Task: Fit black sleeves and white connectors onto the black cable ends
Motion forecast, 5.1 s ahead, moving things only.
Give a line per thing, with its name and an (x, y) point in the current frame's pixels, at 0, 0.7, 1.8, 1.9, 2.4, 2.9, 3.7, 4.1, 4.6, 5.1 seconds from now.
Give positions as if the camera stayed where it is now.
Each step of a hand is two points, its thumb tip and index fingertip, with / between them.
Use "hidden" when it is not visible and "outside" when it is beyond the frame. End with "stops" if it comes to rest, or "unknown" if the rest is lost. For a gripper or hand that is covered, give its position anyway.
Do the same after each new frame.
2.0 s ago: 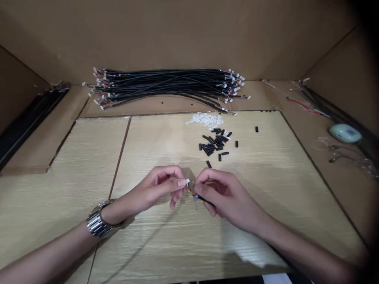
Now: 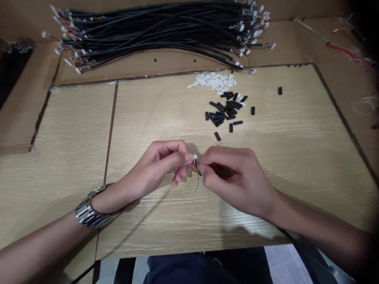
black cable with coloured wire ends: (200, 174) (200, 173) (199, 171) (199, 173) (200, 175) (199, 174) (193, 168) (193, 163) (195, 164) (199, 171)
small white connector: (195, 157) (196, 158) (196, 158) (197, 159) (198, 161) (197, 161) (190, 152) (189, 149) (192, 155) (194, 159)
left hand: (193, 157)/(188, 171) (195, 160)/(190, 172) (195, 158)/(189, 171) (195, 160)/(190, 172) (195, 161)/(191, 174) (197, 164)/(193, 176) (191, 153)/(186, 166) (192, 150)/(188, 162) (194, 155)/(184, 168) (197, 160)/(190, 183)
right hand: (206, 170)/(205, 182) (206, 167)/(204, 182) (208, 168)/(215, 187) (208, 169)/(214, 188) (208, 168)/(215, 187) (204, 167)/(211, 185) (204, 172)/(194, 174) (204, 164)/(197, 168) (198, 161)/(195, 164) (204, 165)/(201, 175)

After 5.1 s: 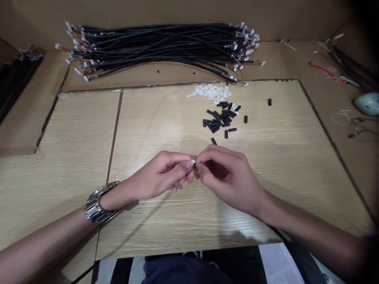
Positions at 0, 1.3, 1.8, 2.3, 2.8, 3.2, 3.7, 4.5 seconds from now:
left hand: (196, 163)/(189, 184) (195, 161)/(186, 183) (196, 161)/(187, 183) (196, 161)/(187, 183) (195, 161)/(187, 182) (196, 162)/(184, 184) (196, 164)/(185, 186) (197, 168)/(183, 188)
right hand: (202, 168)/(199, 177) (203, 171)/(201, 183) (203, 168)/(201, 180) (204, 169)/(204, 182) (203, 169)/(205, 183) (201, 170)/(205, 183) (202, 172)/(204, 186) (203, 174)/(210, 189)

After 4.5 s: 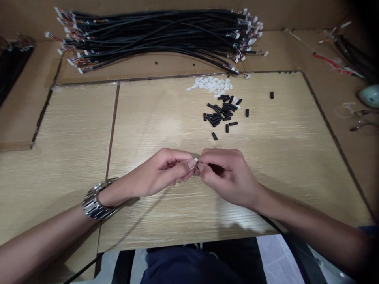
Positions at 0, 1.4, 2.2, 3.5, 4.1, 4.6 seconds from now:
black cable with coloured wire ends: (198, 170) (198, 171) (197, 169) (199, 167) (195, 163) (194, 157)
left hand: (197, 162)/(183, 182) (196, 162)/(181, 181) (195, 158)/(181, 180) (199, 163)/(195, 154) (195, 159)/(195, 159) (190, 152)/(192, 159)
right hand: (203, 168)/(210, 182) (202, 169)/(213, 181) (199, 167)/(208, 182) (201, 164)/(215, 176) (196, 166)/(199, 175) (199, 162)/(195, 162)

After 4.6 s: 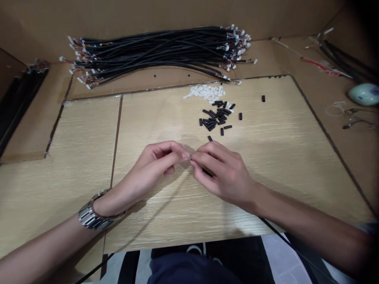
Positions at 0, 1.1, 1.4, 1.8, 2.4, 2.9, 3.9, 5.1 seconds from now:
black cable with coloured wire ends: (191, 160) (191, 169) (190, 174) (221, 223) (199, 197) (196, 191) (196, 187) (193, 192)
small white connector: hidden hidden hidden (193, 218) (189, 186) (187, 182) (193, 178) (190, 182)
left hand: (187, 155)/(188, 162) (186, 167)/(190, 164) (180, 174)/(185, 173) (177, 196)/(191, 223) (197, 196)/(182, 215) (186, 183)/(186, 182) (195, 175)/(194, 195) (190, 187)/(174, 204)
right hand: (196, 164)/(192, 165) (195, 169)/(193, 176) (194, 175)/(195, 182) (197, 214)/(208, 215) (203, 186)/(205, 199) (203, 192)/(208, 205) (201, 183)/(202, 194) (198, 191)/(203, 201)

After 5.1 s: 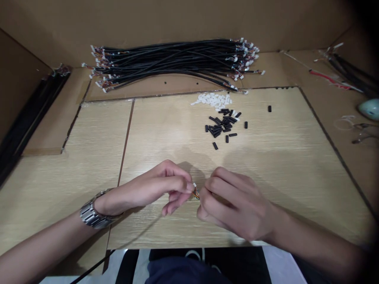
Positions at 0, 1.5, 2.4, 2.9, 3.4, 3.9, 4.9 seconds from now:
black cable with coloured wire ends: (197, 196) (201, 210) (200, 198) stops
right hand: (202, 196)/(206, 206) (195, 196)/(207, 219) (207, 196)/(213, 209) (204, 199)/(214, 209) (204, 198)/(212, 208) (204, 199)/(212, 209) (207, 198)/(214, 211)

